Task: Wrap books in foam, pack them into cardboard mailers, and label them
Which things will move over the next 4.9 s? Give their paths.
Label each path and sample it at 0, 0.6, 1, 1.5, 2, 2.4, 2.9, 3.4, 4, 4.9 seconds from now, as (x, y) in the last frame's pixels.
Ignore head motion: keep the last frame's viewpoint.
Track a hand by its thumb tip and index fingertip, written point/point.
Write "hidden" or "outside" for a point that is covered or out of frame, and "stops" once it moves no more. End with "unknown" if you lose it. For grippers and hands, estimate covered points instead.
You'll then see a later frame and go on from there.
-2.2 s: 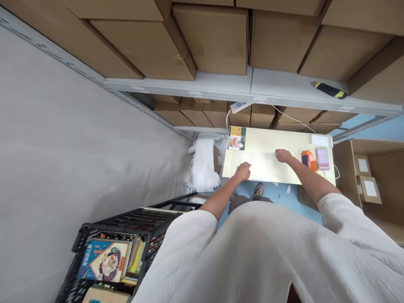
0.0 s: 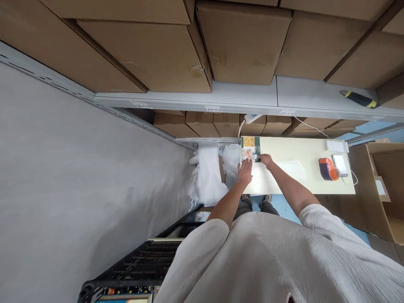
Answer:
green and yellow book: (251, 149) (250, 148) (258, 144) (279, 159) (283, 174) (283, 175) (283, 173) (280, 170) (283, 172) (265, 174)
white foam sheet: (278, 173) (278, 173) (278, 173) (278, 173) (278, 173) (278, 173) (276, 175) (275, 173) (275, 174) (265, 175)
left hand: (252, 176)/(252, 159) (252, 176)/(252, 159) (252, 176)/(250, 159) (270, 164)/(266, 160) (276, 180)/(273, 176) (274, 182)/(272, 173) (283, 185)/(284, 176) (279, 183)/(281, 170) (284, 181)/(280, 175) (259, 178)/(259, 178)
right hand: (257, 157)/(257, 157) (255, 156)/(257, 156) (265, 152)/(263, 151) (287, 166)/(285, 166) unknown

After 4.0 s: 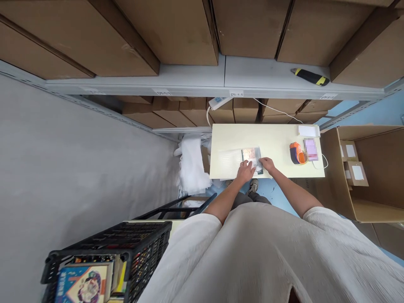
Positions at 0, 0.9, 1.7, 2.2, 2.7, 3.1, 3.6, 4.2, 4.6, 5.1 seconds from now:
green and yellow book: (251, 159) (232, 160) (234, 164) (232, 163) (225, 151) (222, 144) (221, 143) (226, 142) stops
white foam sheet: (245, 161) (232, 162) (233, 165) (232, 164) (224, 151) (222, 144) (221, 143) (226, 143) stops
left hand: (253, 168)/(252, 162) (228, 166)/(229, 165) (226, 166)/(223, 161) (227, 165)/(226, 161) (222, 155)/(221, 149) (220, 148)/(220, 143) (214, 150)/(217, 145) (219, 156)/(223, 148) (220, 165)/(220, 156) (213, 199)/(207, 190)
right hand: (260, 159)/(260, 161) (234, 160)/(234, 163) (242, 166)/(243, 163) (240, 165)/(242, 162) (232, 157)/(233, 151) (228, 151)/(229, 145) (231, 152)/(231, 147) (239, 155)/(238, 153) (237, 156)/(234, 154) (218, 185)/(215, 184)

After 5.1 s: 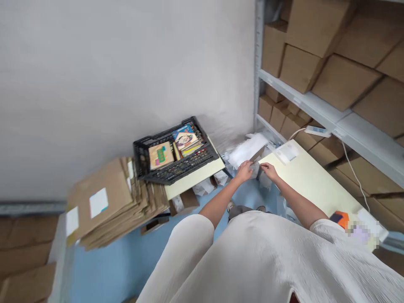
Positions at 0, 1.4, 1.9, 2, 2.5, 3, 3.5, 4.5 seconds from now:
cardboard mailer box with white labels: (98, 200) (48, 229) (43, 231) (42, 231) (11, 244) (15, 221) (192, 164) (309, 177)
left hand: (251, 170)/(253, 163) (104, 231)/(108, 218) (97, 234)/(103, 222) (94, 234)/(103, 223) (74, 239)/(86, 223) (74, 222)/(91, 207) (198, 177)/(205, 172) (291, 183)/(291, 186)
right hand: (261, 167)/(260, 166) (130, 213)/(128, 205) (125, 220)/(121, 211) (126, 220)/(120, 212) (98, 222)/(93, 212) (106, 209)/(92, 196) (217, 177)/(212, 164) (304, 200)/(303, 192)

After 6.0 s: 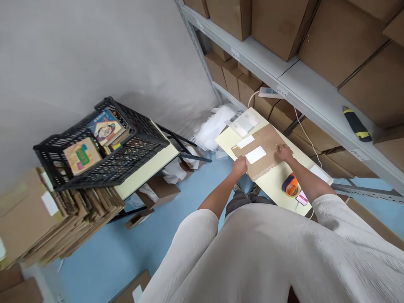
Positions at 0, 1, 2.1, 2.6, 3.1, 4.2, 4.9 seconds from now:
cardboard mailer box with white labels: (260, 151) (257, 150) (256, 150) (254, 152) (271, 150) (274, 149) (275, 150)
left hand: (244, 165)/(246, 160) (239, 158)/(243, 148) (241, 133)/(247, 129) (246, 133)/(247, 128) (258, 129)/(257, 127) (259, 133)/(263, 128) (258, 142)/(264, 140)
right hand: (276, 152)/(277, 147) (272, 159)/(275, 154) (267, 166)/(271, 165) (269, 162)/(274, 163) (286, 166)/(292, 167) unknown

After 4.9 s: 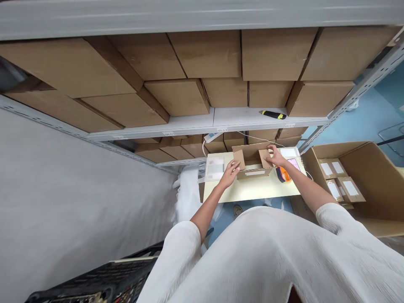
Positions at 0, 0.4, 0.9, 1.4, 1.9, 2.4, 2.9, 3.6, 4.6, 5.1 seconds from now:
cardboard mailer box with white labels: (252, 161) (254, 162) (253, 164) (253, 161) (254, 161) (253, 170) stops
orange and blue tape dispenser: (283, 173) (283, 173) (283, 173) (283, 173) (283, 173) (283, 173) (283, 173) (283, 172) (271, 155) (263, 155)
left hand: (238, 166)/(240, 162) (237, 161)/(240, 162) (239, 158)/(237, 157) (238, 154)/(236, 151) (238, 154)/(236, 150) (237, 163)/(235, 158) (254, 174)/(256, 166) stops
right hand: (263, 158)/(267, 147) (265, 158)/(267, 147) (266, 158)/(267, 154) (266, 154)/(266, 149) (267, 154)/(266, 148) (266, 162)/(264, 156) (264, 162)/(264, 157) (282, 178)/(280, 177) (279, 154)/(276, 155) (263, 162)/(267, 156)

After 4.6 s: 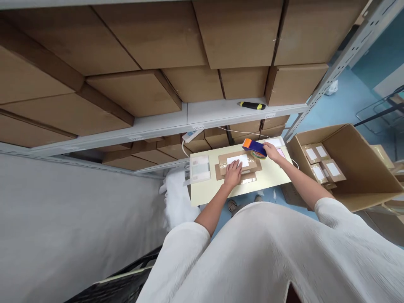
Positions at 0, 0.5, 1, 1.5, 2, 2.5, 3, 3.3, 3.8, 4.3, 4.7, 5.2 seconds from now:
orange and blue tape dispenser: (254, 148) (243, 150) (244, 152) (250, 154) (249, 154) (247, 154) (246, 155) (245, 155) (242, 156) (231, 158) (224, 160) (228, 157)
left hand: (240, 170)/(243, 163) (239, 170)/(243, 163) (239, 170)/(242, 164) (234, 158)/(237, 154) (239, 155)/(240, 149) (239, 155)/(237, 148) (236, 154)/(234, 149) (234, 152)/(233, 149) (232, 155)/(226, 152) (223, 159)/(216, 157) (218, 162)/(210, 160) (212, 165)/(204, 164)
right hand: (263, 146)/(260, 148) (247, 157)/(251, 150) (248, 160)/(251, 153) (254, 161)/(255, 154) (253, 161)/(255, 154) (251, 162)/(255, 155) (249, 161)/(253, 155) (249, 161)/(253, 155) (249, 161)/(251, 156) (245, 161)/(245, 156) (241, 163)/(240, 157) (242, 161)/(242, 153)

